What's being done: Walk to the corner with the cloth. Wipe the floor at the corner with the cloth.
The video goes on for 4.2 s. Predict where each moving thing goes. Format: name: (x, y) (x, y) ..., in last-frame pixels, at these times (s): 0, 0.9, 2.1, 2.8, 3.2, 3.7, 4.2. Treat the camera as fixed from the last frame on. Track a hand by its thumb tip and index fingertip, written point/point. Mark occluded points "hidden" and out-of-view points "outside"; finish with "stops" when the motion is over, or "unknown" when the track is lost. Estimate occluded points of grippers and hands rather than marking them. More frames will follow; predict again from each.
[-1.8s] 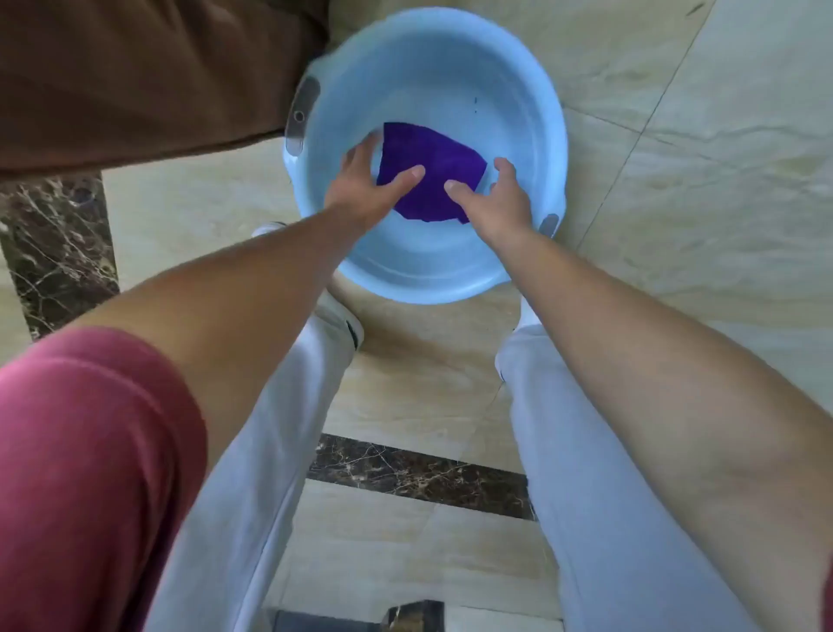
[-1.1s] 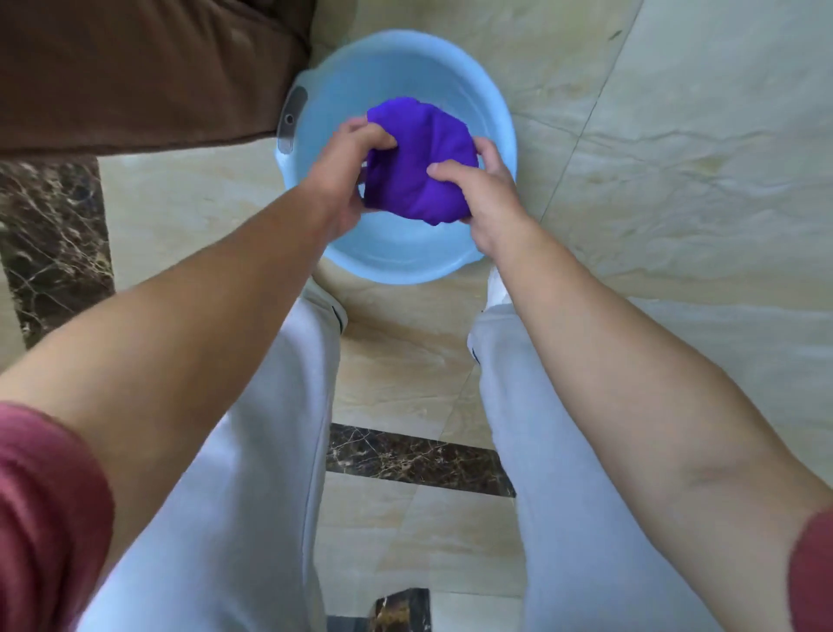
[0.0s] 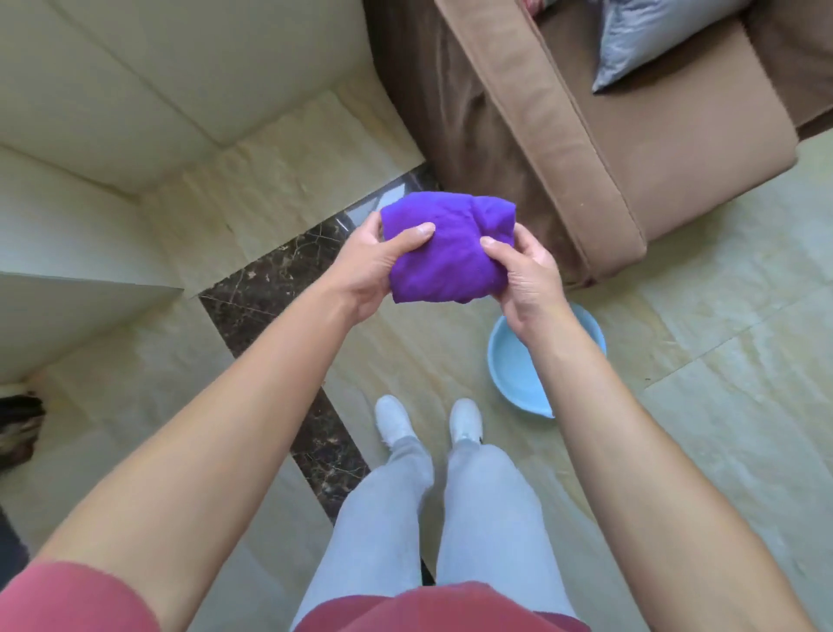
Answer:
purple cloth: (449, 246) (311, 36) (356, 86) (353, 83) (351, 84) (301, 116) (260, 137)
left hand: (432, 234)/(421, 217) (299, 24)/(298, 29) (315, 148)/(294, 134) (308, 180)/(288, 153) (285, 197)/(249, 174) (283, 196)/(242, 178) (235, 230)/(198, 235)
right hand: (477, 248)/(479, 229) (334, 16)/outside (349, 108)/(351, 91) (341, 99)/(347, 87) (344, 100)/(348, 86) (300, 134)/(296, 123) (255, 157)/(251, 145)

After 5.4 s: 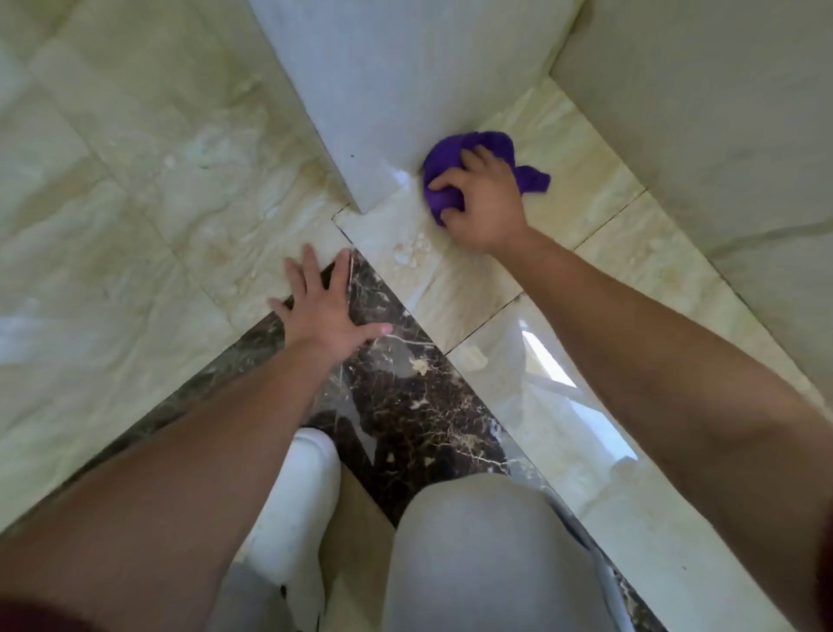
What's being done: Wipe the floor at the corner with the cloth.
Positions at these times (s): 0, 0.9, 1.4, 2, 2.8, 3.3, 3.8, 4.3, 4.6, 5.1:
purple cloth: (471, 175) (381, 240) (336, 258) (268, 167) (235, 126) (197, 75) (163, 40) outside (133, 8) outside
left hand: (395, 324)/(342, 246) (316, 338)/(252, 281) (224, 318)/(197, 251) (189, 292)/(147, 205) (142, 273)/(94, 191) (47, 172)/outside (90, 138)/(34, 73) (76, 119)/(28, 70) (63, 105)/(29, 72) (53, 104)/(26, 71)
right hand: (449, 220)/(439, 198) (357, 280)/(349, 239) (338, 297)/(324, 252) (249, 203)/(243, 160) (239, 172)/(214, 118) (194, 126)/(169, 69) (151, 82)/(145, 37) (119, 38)/outside (136, 57)/(125, 18) outside

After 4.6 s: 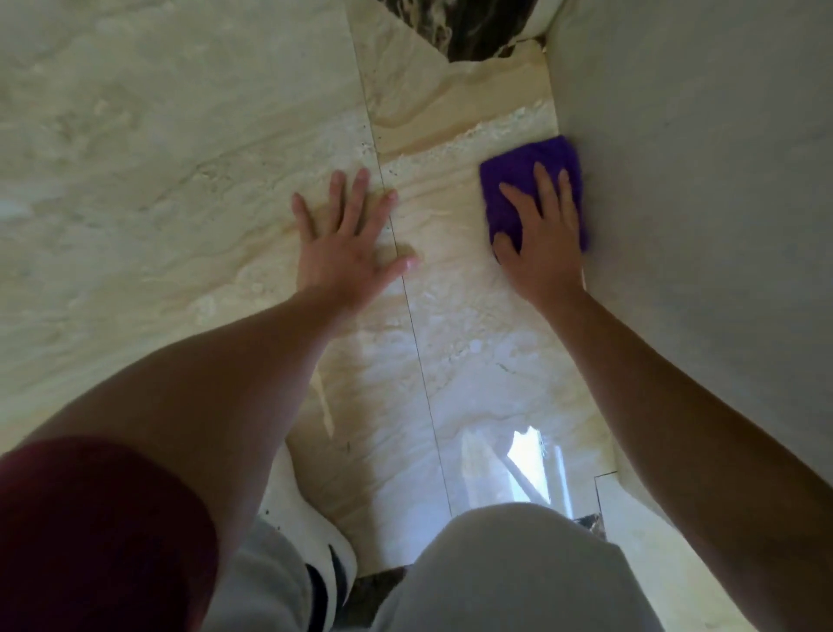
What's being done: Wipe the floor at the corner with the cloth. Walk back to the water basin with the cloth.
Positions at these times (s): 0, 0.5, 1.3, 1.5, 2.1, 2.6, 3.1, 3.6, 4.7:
purple cloth: (532, 195) (519, 121) (445, 96) (410, 90) (375, 39) (517, 80) (542, 233) (666, 286) hidden
left hand: (415, 254)/(389, 188) (406, 246)/(388, 188) (344, 220)/(313, 157) (344, 223)/(312, 159) (342, 221)/(311, 158) (343, 224)/(312, 160) (337, 224)/(316, 155) (831, 19)/(647, 206) unknown
right hand: (503, 236)/(509, 188) (484, 134)/(493, 118) (425, 119)/(422, 86) (394, 123)/(385, 89) (364, 79)/(353, 47) (486, 91)/(499, 55) (515, 260)/(527, 220) (681, 354)/(674, 195) unknown

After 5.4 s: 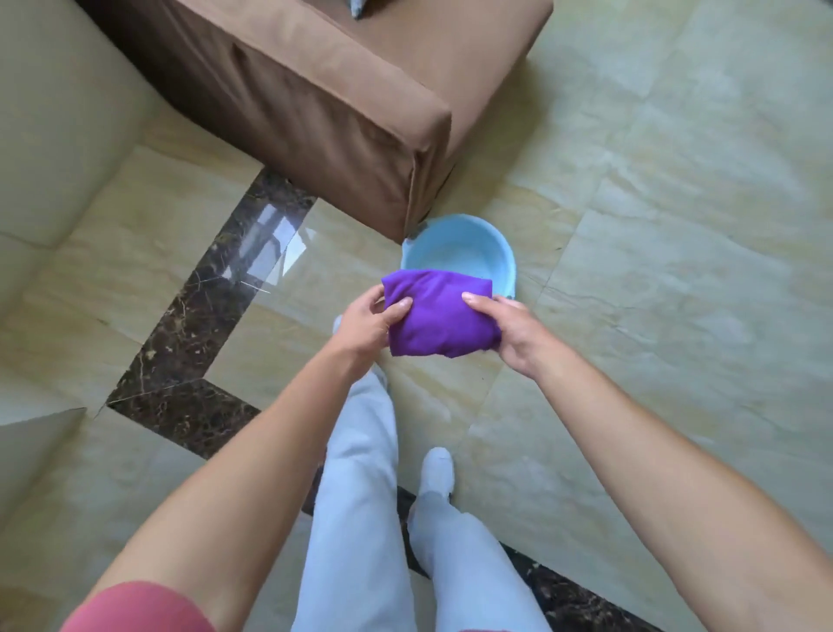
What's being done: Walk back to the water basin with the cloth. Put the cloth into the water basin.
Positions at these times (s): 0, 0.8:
purple cloth: (440, 313) (451, 278)
left hand: (411, 305)/(411, 291) (434, 275)/(434, 272)
right hand: (459, 301)/(463, 299) (468, 276)/(476, 275)

